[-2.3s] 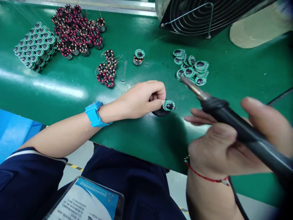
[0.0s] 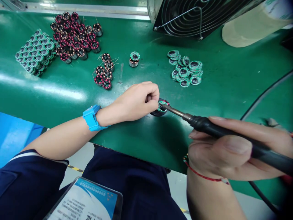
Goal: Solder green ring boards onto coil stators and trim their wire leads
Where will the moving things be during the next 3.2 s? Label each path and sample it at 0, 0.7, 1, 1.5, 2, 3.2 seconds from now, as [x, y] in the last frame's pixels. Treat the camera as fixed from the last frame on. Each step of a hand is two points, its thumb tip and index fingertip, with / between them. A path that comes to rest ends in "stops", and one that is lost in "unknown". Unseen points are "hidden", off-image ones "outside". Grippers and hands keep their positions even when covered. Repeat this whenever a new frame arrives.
black soldering iron: [221, 133] [219, 132] [219, 132] [181, 109] [183, 108] [207, 123]
left hand: [151, 101]/[153, 106] [151, 101]/[152, 106] [151, 102]/[152, 106] [151, 101]/[154, 105] [153, 110]/[153, 111] [154, 103]/[157, 109]
right hand: [239, 131]/[204, 114] [231, 130]/[210, 110] [230, 133]/[221, 109] [160, 115]/[169, 91] [158, 113]/[171, 89] [179, 116]/[194, 93]

